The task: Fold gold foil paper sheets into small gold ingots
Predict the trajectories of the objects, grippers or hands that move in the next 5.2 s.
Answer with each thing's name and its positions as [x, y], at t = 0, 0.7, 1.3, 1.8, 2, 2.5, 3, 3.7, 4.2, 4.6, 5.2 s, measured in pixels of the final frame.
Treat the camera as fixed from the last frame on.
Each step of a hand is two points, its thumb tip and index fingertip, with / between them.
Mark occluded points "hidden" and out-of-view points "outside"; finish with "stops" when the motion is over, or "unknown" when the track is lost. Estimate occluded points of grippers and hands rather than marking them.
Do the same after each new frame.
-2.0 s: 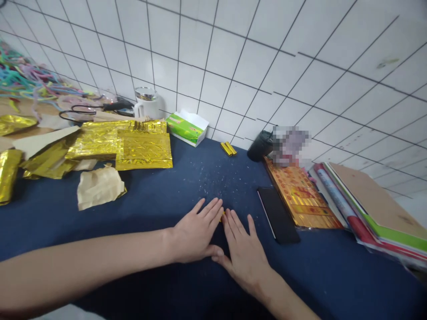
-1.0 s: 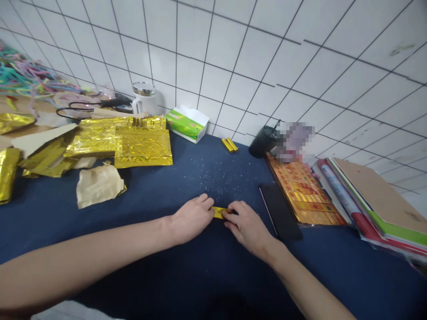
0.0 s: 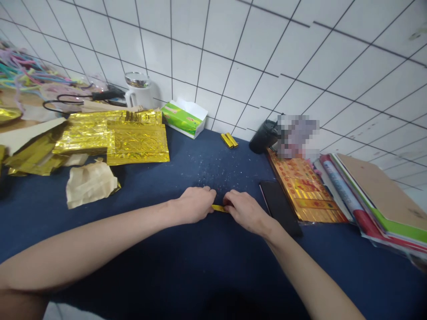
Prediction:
folded gold foil paper strip: [219, 208] [231, 177] [238, 161] [235, 161] [240, 167] [268, 171] [265, 172] [229, 162] [234, 163] [248, 166] [239, 179]
left hand: [211, 208]/[210, 203] [238, 176]/[230, 175] [256, 165]/[247, 164] [251, 156]/[235, 158] [243, 150]/[229, 159] [255, 169]/[243, 177] [253, 167]/[237, 175] [239, 136]/[226, 150] [250, 156]/[238, 157] [245, 153]/[238, 160] [243, 177]/[237, 183]
right hand: [228, 205]/[225, 207] [228, 190]/[228, 204] [234, 177]/[229, 195] [233, 178]/[236, 198] [244, 177]/[249, 198] [265, 167]/[255, 184] [265, 162]/[265, 189] [230, 180]/[227, 200] [240, 181]/[235, 204] [265, 170]/[263, 195] [230, 182]/[232, 202]

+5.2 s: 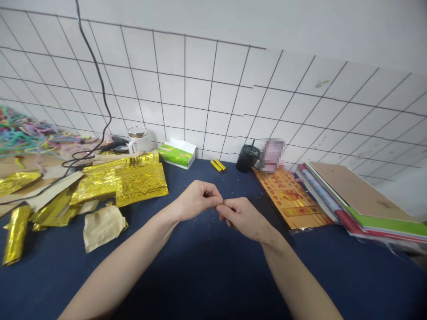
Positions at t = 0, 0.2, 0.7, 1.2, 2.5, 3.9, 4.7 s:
folded gold foil paper strip: [222, 204] [217, 201] [217, 192] [216, 193] [213, 192] [215, 194] [219, 209]
left hand: [224, 201]/[220, 207] [218, 194]/[216, 199] [214, 182]/[211, 186] [212, 180]/[202, 191] [212, 177]/[201, 191] [215, 176]/[217, 183] [220, 188]/[222, 194]
right hand: [216, 207]/[221, 223] [218, 205]/[222, 221] [223, 201]/[228, 211] [219, 201]/[222, 199] [218, 202]/[217, 217] [214, 203]/[211, 219] [215, 198]/[214, 214]

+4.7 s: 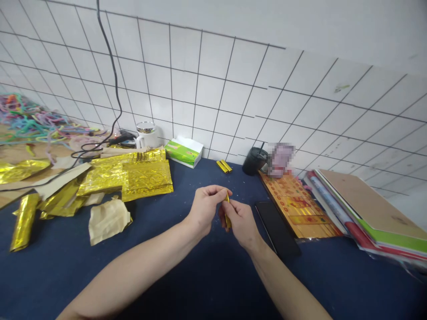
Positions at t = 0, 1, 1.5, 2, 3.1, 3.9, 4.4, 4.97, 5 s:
folded gold foil paper strip: [227, 212] [223, 194] [233, 209] [228, 193] [225, 198] [226, 195] [221, 197] [233, 214] [233, 215]
left hand: [230, 190]/[231, 196] [225, 181]/[220, 185] [236, 193]/[237, 194] [233, 185]/[230, 186] [230, 184]/[227, 189] [228, 182]/[221, 187] [216, 186]/[221, 183] [232, 193]/[225, 203] [232, 193]/[225, 204]
right hand: [223, 199]/[221, 216] [224, 201]/[228, 209] [227, 200]/[230, 215] [228, 202]/[230, 218] [226, 206]/[226, 215] [227, 204]/[228, 218] [222, 204]/[223, 212] [227, 201]/[229, 218] [227, 202]/[229, 219]

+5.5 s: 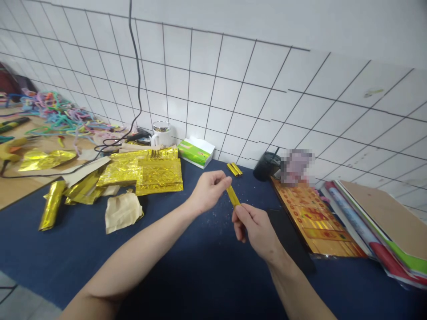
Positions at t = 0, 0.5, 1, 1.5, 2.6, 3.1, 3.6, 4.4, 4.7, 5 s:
folded gold foil paper strip: [233, 196] [234, 196] [241, 218] [233, 197] [246, 218] [234, 193] [237, 196] [237, 197] [240, 195] [241, 205]
left hand: [233, 180]/[223, 192] [236, 180]/[221, 194] [244, 200]/[236, 205] [233, 181]/[226, 191] [244, 199]/[236, 209] [233, 176]/[222, 187] [235, 179]/[221, 191] [238, 183]/[229, 189] [245, 185]/[228, 195] [245, 193]/[232, 201]
right hand: [235, 205]/[233, 222] [241, 205]/[237, 206] [235, 206]/[238, 223] [236, 208]/[237, 224] [237, 204]/[236, 220] [239, 205]/[238, 222] [239, 205]/[238, 201] [243, 206]/[244, 221] [246, 203]/[242, 199] [240, 203]/[237, 210]

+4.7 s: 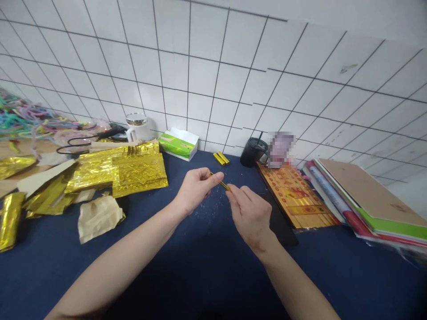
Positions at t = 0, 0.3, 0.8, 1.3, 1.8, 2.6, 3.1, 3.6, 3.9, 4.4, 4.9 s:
folded gold foil paper strip: [223, 184] [224, 195] [222, 193] [215, 186] [220, 186] [220, 192] [219, 186] [226, 192] [222, 192] [224, 183] [224, 196]
left hand: [226, 173]/[211, 186] [227, 182]/[214, 192] [224, 177]/[212, 195] [213, 168]/[202, 186] [212, 162]/[200, 189] [217, 182]/[207, 193] [216, 172]/[201, 187] [226, 189]/[216, 200] [221, 182]/[209, 195] [220, 172]/[206, 188] [225, 192]/[215, 199]
right hand: [229, 192]/[227, 188] [223, 193]/[221, 200] [219, 196]/[220, 213] [218, 195]/[221, 215] [226, 194]/[229, 201] [224, 199]/[229, 218] [228, 193]/[227, 194] [223, 193]/[223, 209] [222, 196]/[224, 214] [228, 194]/[230, 208] [224, 200]/[226, 206]

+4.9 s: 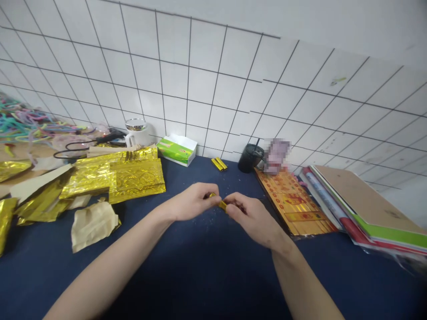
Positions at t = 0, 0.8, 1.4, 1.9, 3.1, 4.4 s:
folded gold foil paper strip: [222, 204] [219, 203] [218, 194] [222, 207] [222, 207] [225, 203]
left hand: [222, 199]/[212, 206] [219, 197]/[209, 208] [211, 180]/[202, 195] [218, 198]/[211, 206] [220, 203]/[215, 212] [220, 191]/[216, 181]
right hand: [222, 208]/[224, 213] [222, 206]/[226, 224] [226, 202]/[235, 217] [222, 202]/[225, 215] [221, 207]/[225, 222] [231, 199]/[233, 219]

